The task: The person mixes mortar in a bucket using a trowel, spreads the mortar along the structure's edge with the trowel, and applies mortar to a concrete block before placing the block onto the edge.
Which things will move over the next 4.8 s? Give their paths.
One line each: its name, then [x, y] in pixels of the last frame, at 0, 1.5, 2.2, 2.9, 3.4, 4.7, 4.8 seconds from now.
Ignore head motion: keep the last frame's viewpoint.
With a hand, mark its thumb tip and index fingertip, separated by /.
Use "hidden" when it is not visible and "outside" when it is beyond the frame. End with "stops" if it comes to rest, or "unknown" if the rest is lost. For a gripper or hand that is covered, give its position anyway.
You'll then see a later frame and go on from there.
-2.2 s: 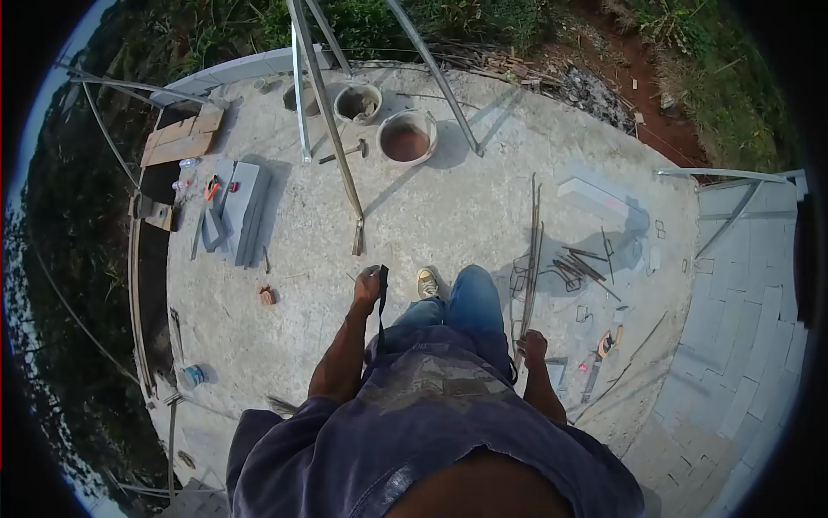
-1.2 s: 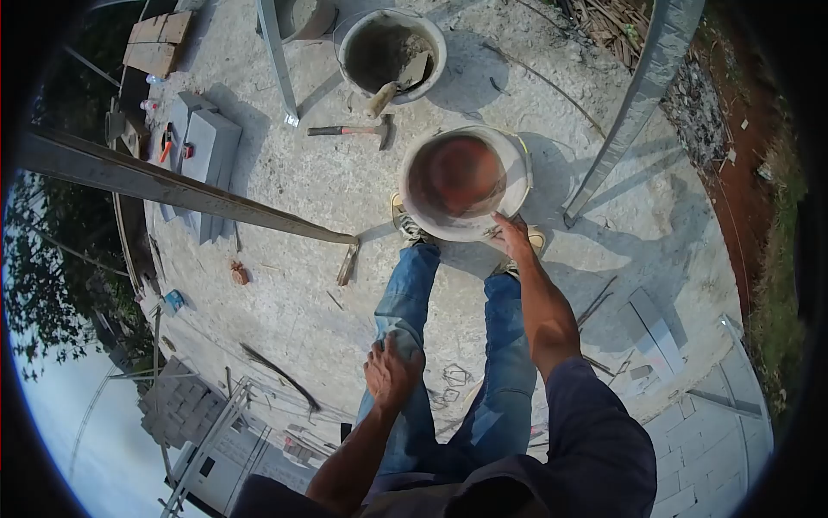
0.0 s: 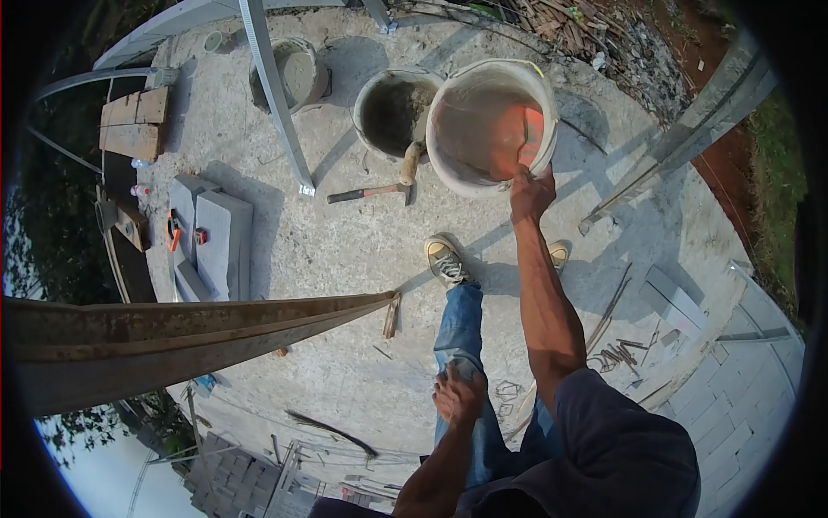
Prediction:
orange cement-stained water bucket: [492, 127] [501, 135] [462, 330] [427, 347] stops
grey mortar bucket: [396, 114] [396, 114] [396, 114] [396, 114] [396, 114] [565, 368] [589, 383]
wooden-handled trowel: [415, 140] [415, 140] [415, 140] [415, 140] [442, 135] [598, 341] [633, 321]
left hand: [474, 377]/[450, 366] [467, 372]/[445, 359] [533, 394]/[506, 390] [536, 391]/[509, 387] [433, 220]/[419, 220] [543, 395]/[513, 367] [565, 406]/[539, 382]
right hand: [521, 163]/[533, 153] [530, 175]/[545, 167] [505, 339]/[503, 323] [440, 280]/[451, 261] [441, 157]/[442, 163] [628, 396]/[630, 367] [656, 380]/[658, 349]

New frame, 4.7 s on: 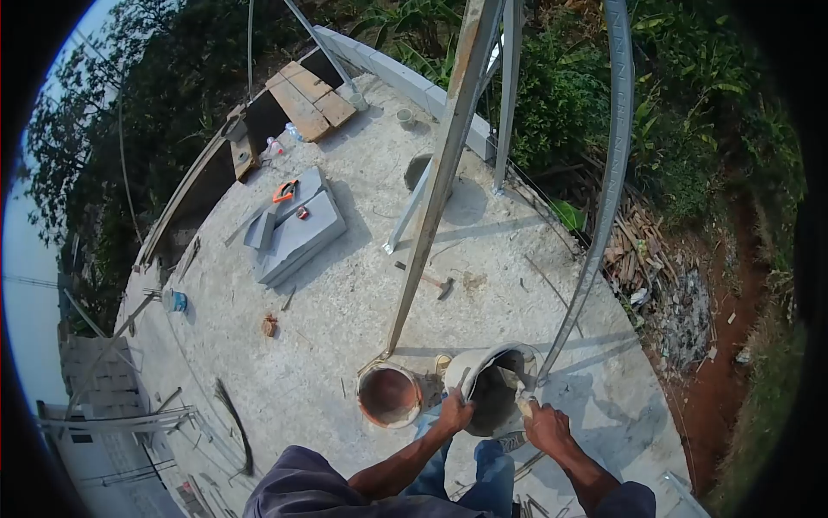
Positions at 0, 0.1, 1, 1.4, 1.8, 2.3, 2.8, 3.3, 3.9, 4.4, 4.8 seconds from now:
grey mortar bucket: [492, 387] [506, 397] [609, 503] [613, 514] [594, 514] [588, 516] outside outside outside [615, 514] [595, 507]
wooden-handled trowel: [517, 387] [542, 379] [561, 501] [614, 484] [566, 482] [589, 468] [569, 482] [576, 493] outside outside [554, 504]
left hand: [470, 403]/[462, 374] [482, 410]/[475, 377] [558, 509]/[560, 493] [566, 507]/[574, 489] [547, 504]/[554, 489] [539, 509]/[550, 488] outside/[541, 502] [535, 517]/[544, 502] outside outside/[561, 500] [543, 503]/[553, 483]
right hand: [527, 421]/[533, 404] [549, 414]/[554, 394] outside outside/[617, 507] [583, 514]/[584, 506] [587, 502]/[590, 494] outside/[566, 517] outside/[590, 517] outside outside outside

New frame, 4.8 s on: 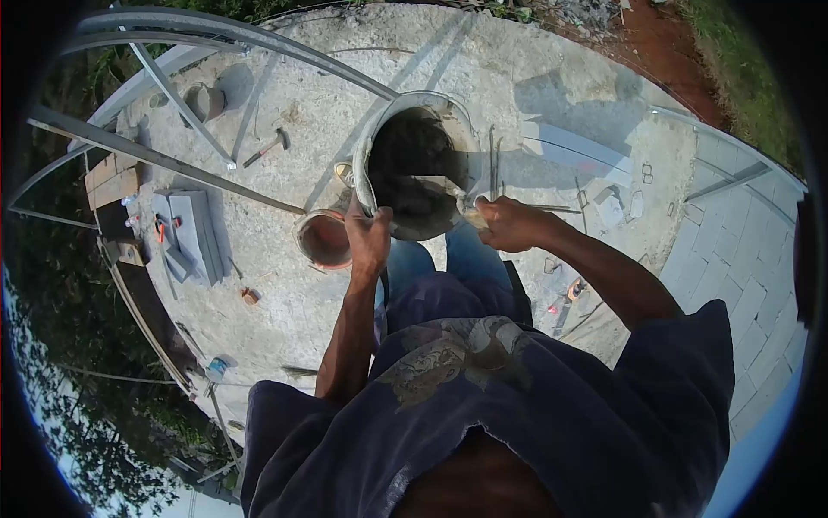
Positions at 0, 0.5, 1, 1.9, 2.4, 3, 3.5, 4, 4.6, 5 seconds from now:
grey mortar bucket: [414, 166] [369, 182] [353, 201] [313, 175] [343, 254] [356, 306] [339, 291] [334, 283] [354, 301] [368, 295]
wooden-handled trowel: [455, 196] [400, 180] [388, 233] [351, 168] [372, 229] [329, 247] [330, 228] [323, 252] [340, 289] [341, 284]
left hand: [386, 207]/[381, 181] [346, 226]/[340, 203] [332, 254]/[317, 227] [310, 225]/[300, 207] [361, 288]/[347, 282] [370, 323]/[366, 324] [351, 305]/[345, 306] [343, 295]/[341, 295] [364, 318]/[360, 314] [378, 317]/[371, 310]
right hand: [483, 224]/[484, 205] [427, 210]/[424, 191] [394, 235]/[405, 246] [400, 187]/[398, 169] [416, 227]/[405, 214] [351, 252]/[349, 241] [340, 228]/[339, 220] [336, 251]/[335, 242] [348, 289]/[349, 285] [356, 286]/[356, 281]

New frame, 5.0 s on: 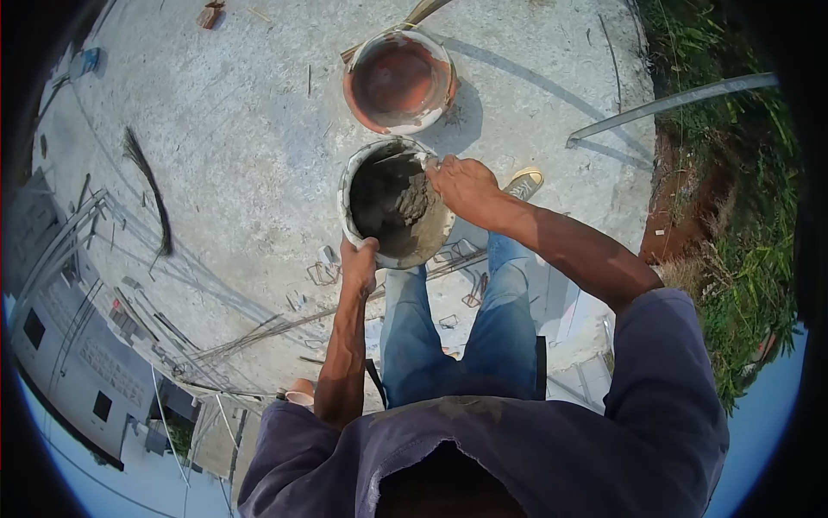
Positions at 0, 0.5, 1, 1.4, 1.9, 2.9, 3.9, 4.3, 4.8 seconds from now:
grey mortar bucket: [396, 202] [576, 250] [670, 241] [700, 258] [731, 234] [758, 248] [761, 257] [738, 221] [672, 201]
wooden-handled trowel: [417, 157] [577, 286] [676, 261] [715, 270] [723, 218] [776, 271] [755, 248] [744, 233] [704, 193]
left hand: [376, 241]/[367, 218] [536, 285]/[536, 248] [660, 273]/[656, 251] [697, 288]/[693, 266] [733, 260]/[729, 232] [764, 269]/[762, 257] [759, 275]/[758, 252] [727, 267]/[723, 235] [655, 289]/[634, 246]
right hand: [439, 190]/[438, 181] [584, 294]/[570, 304] [677, 297]/[674, 280] [716, 300]/[712, 290] [718, 266]/[713, 253] [776, 287]/[782, 288] [749, 290]/[752, 275] [745, 276]/[749, 261] [724, 260]/[729, 234]

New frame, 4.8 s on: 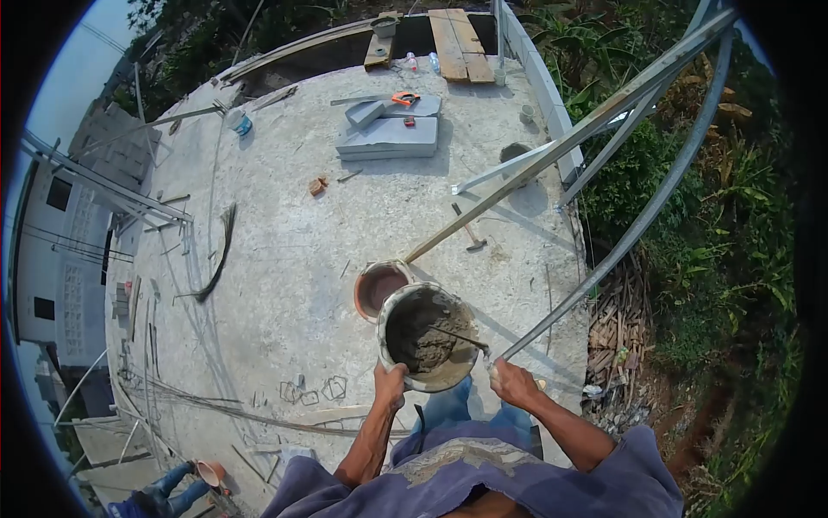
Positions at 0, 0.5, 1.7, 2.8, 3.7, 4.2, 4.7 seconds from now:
orange cement-stained water bucket: [383, 289] [383, 289] [386, 294] [343, 306] [341, 304] [340, 305] [334, 273]
grey mortar bucket: [428, 337] [375, 351] [317, 314] [326, 316] stops
wooden-handled trowel: [471, 343] [406, 341] [326, 301] [340, 303] stops
left hand: [409, 370]/[404, 352] [362, 384]/[357, 374] [319, 332]/[320, 331] [361, 386]/[356, 384] [355, 387]/[353, 386] [354, 386]/[353, 386] [349, 366]/[348, 373]
right hand: [491, 382]/[499, 368] [426, 380]/[437, 366] [404, 289]/[423, 290] [366, 319]/[370, 314] [360, 316]/[371, 312] [361, 316]/[366, 315] [356, 289]/[356, 291]

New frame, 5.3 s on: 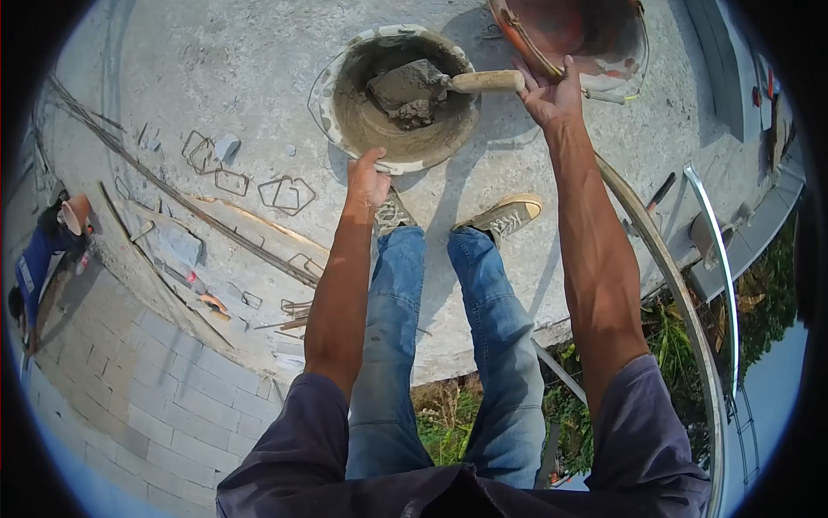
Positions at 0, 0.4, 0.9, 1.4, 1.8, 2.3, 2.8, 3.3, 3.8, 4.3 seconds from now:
grey mortar bucket: [396, 98] [409, 176] [383, 333] outside outside outside [507, 513] outside outside [544, 517]
wooden-handled trowel: [440, 83] [446, 140] [415, 281] [452, 426] [455, 454] [512, 476] [489, 482] [464, 486] [520, 490] [519, 457]
left hand: [383, 152]/[382, 138] [363, 229]/[353, 204] [331, 357]/[319, 303] [336, 506]/[328, 474] outside outside outside/[515, 513] outside outside outside
right hand: [559, 57]/[536, 61] [517, 129]/[542, 128] [463, 388]/[478, 353] outside outside outside outside outside outside outside/[508, 507]

